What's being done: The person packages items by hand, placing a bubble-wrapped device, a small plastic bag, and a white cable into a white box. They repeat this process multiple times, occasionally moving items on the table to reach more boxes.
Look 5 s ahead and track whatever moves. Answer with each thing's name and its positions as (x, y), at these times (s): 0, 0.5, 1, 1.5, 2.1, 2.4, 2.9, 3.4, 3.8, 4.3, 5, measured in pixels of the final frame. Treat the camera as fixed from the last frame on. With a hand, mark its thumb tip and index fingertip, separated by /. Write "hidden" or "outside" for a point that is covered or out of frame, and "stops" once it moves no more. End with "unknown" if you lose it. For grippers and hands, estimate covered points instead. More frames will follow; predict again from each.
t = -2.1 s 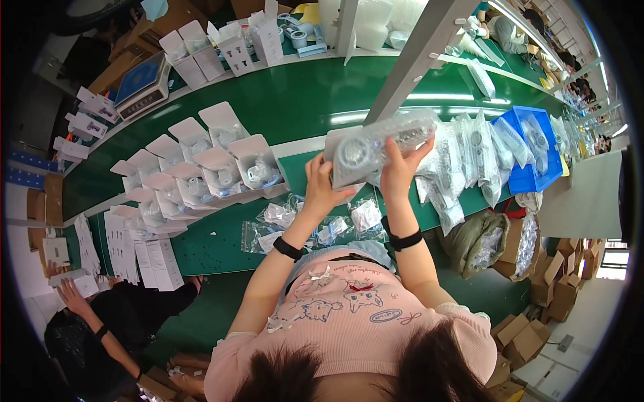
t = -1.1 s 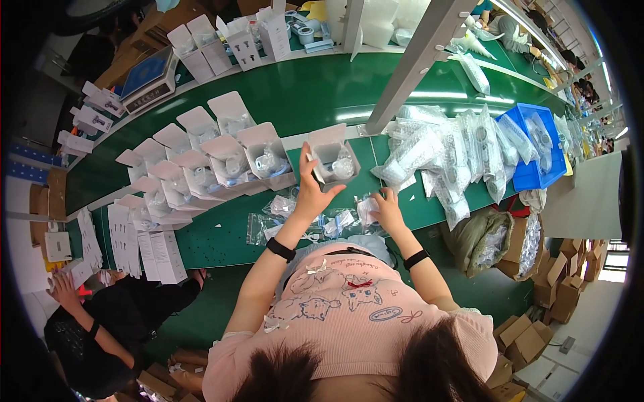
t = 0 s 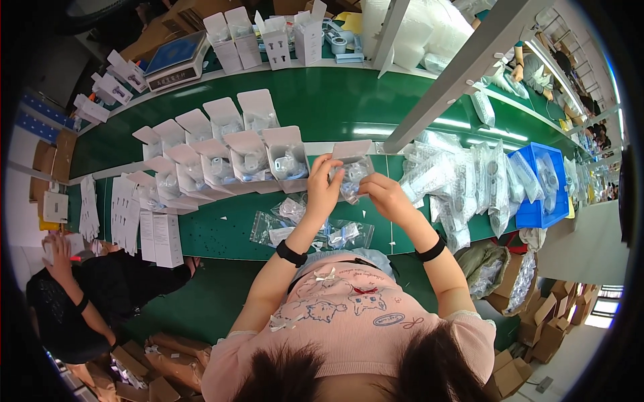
white product box: (352, 167) (353, 169) (272, 233) (200, 206) stops
white product box: (168, 240) (168, 240) (168, 240) (168, 240) (168, 240) (176, 244) (153, 245) (188, 254) (419, 194) (399, 177) (367, 196)
white product box: hidden (143, 235) (143, 235) (143, 235) (143, 235) (138, 229) (105, 242) (83, 330) (337, 218) (331, 193) (294, 205)
white product box: (150, 237) (150, 237) (150, 237) (150, 237) (150, 237) (155, 237) (127, 243) (127, 291) (385, 206) (368, 187) (330, 191)
small plastic accessory bag: (354, 181) (355, 175) (267, 234) (210, 209) (216, 211) (216, 211) (216, 211) hidden hidden hidden hidden
left hand: (341, 174)/(339, 165) (343, 182)/(340, 165) (244, 230)/(240, 213) (195, 210)/(186, 201) (134, 205)/(127, 207) (143, 209)/(139, 218) (102, 241)/(93, 243) (104, 348)/(94, 337) (344, 243)/(292, 206) (327, 216)/(306, 191) (265, 221)/(273, 204)
right hand: (367, 201)/(361, 195) (361, 203)/(357, 185) (401, 190)/(392, 180) (351, 203)/(347, 194) (200, 267)/(196, 247) (177, 249)/(186, 233) (163, 277)/(164, 245) (232, 309)/(221, 254) (438, 211)/(422, 188) (410, 192)/(397, 180) (383, 208)/(373, 184)

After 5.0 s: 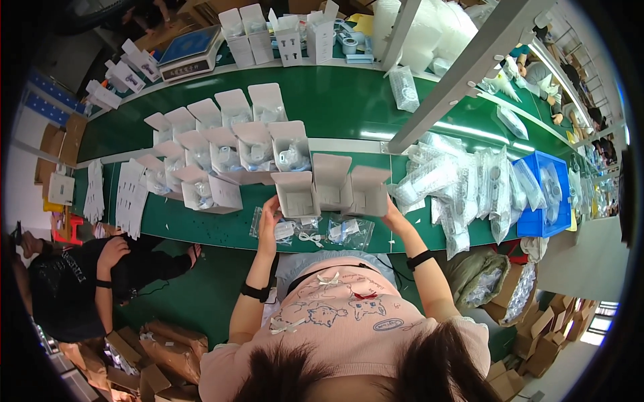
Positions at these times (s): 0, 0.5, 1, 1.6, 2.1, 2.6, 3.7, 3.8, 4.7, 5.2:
white product box: (368, 192) (374, 182) (384, 241) (199, 196) (304, 255) (354, 214) (335, 257) (358, 257) (382, 243) (382, 245)
bubble-wrapped device: (404, 88) (404, 88) (404, 88) (364, 79) (364, 77) (439, 201) (336, 260) (360, 261) hidden hidden
small plastic accessory bag: (348, 231) (348, 231) (348, 231) (348, 231) (348, 231) hidden (367, 232) (392, 235) (380, 255) (372, 253)
left hand: (267, 210)/(276, 194) (278, 207)/(272, 190) (355, 266)/(335, 199) (142, 247)/(164, 205) (294, 294)/(294, 256) (355, 254)/(335, 213) (336, 271)/(306, 250) (356, 269)/(334, 246) (368, 244)/(366, 238) (368, 235)/(364, 232)
right hand: (384, 204)/(376, 182) (373, 224)/(386, 178) (386, 228)/(380, 189) (358, 85)/(370, 73) (371, 80)/(374, 63) (456, 196)/(479, 166) (371, 235)/(374, 225) (395, 237)/(397, 226) (389, 256)/(390, 252) (370, 261)/(367, 254)

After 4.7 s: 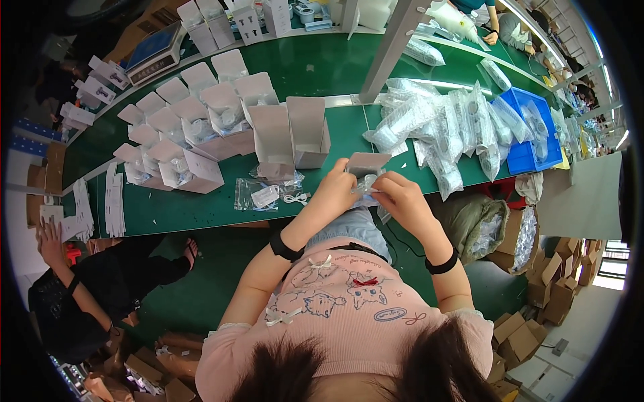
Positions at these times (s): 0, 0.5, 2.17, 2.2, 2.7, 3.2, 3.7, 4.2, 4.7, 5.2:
white product box: (366, 177) (367, 178) (364, 157) (367, 152) (296, 79) (289, 83) stops
white product box: (272, 139) (272, 139) (267, 146) (263, 151) (203, 190) (213, 182) (239, 167) (251, 167) (385, 143) (298, 158)
bubble-wrapped device: (424, 51) (424, 51) (424, 51) (424, 51) (424, 51) (333, 16) (320, 27) (331, 23) (452, 135) (308, 161)
small plastic accessory bag: (366, 188) (359, 191) (377, 157) (383, 151) (299, 88) (291, 91) stops
left hand: (355, 190)/(351, 185) (353, 182)/(348, 179) (281, 178)/(267, 169) (276, 182)/(261, 173) (216, 217)/(199, 216) (199, 211)/(185, 208) (220, 197)/(201, 175) (248, 212)/(251, 162) (376, 192)/(369, 145) (322, 208)/(278, 179)
right hand: (378, 195)/(378, 188) (359, 205)/(355, 198) (369, 188)/(372, 160) (370, 182)/(374, 156) (307, 115)/(311, 86) (340, 53)/(343, 37) (330, 57)/(328, 47) (346, 56)/(361, 6) (467, 132)/(472, 118) (338, 185)/(333, 144)

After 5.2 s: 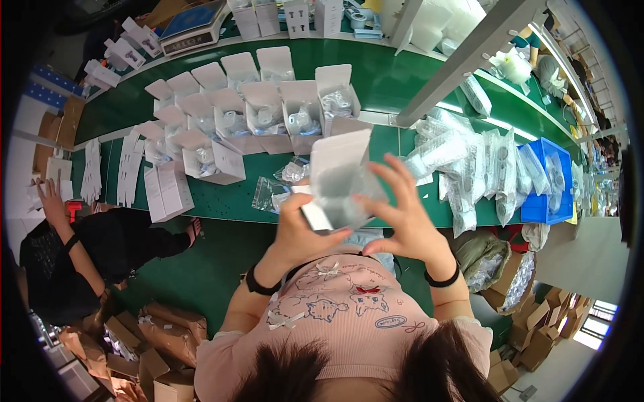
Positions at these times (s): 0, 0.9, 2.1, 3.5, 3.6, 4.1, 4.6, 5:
white product box: (338, 184) (248, 183) (216, 223) (242, 163) (237, 167) (238, 155) stops
white product box: (349, 125) (349, 125) (349, 125) (389, 130) (389, 132) (342, 118) (291, 144) (318, 120)
bubble-wrapped device: (352, 196) (232, 191) (198, 220) hidden hidden hidden hidden hidden
bubble-wrapped device: hidden (412, 59) (412, 59) (412, 59) (412, 59) (412, 59) (386, 78) (424, 66)
small plastic accessory bag: (294, 172) (291, 184) (223, 227) (246, 174) (239, 175) (241, 164) stops
small plastic accessory bag: (272, 196) hidden (290, 193) (348, 205) stops
left hand: (347, 233)/(311, 197) (261, 196)/(235, 183) (200, 227)/(197, 232) (255, 186)/(218, 173) (250, 189)/(216, 173) (364, 189)/(271, 142) (274, 202)/(243, 172) (327, 181)/(294, 140)
right hand: (371, 220)/(377, 179) (312, 185)/(309, 179) (294, 211)/(286, 194) (378, 161)/(416, 125) (379, 166)/(422, 127) (386, 131)/(394, 84) (374, 71)/(383, 53) (391, 71)/(425, 37)

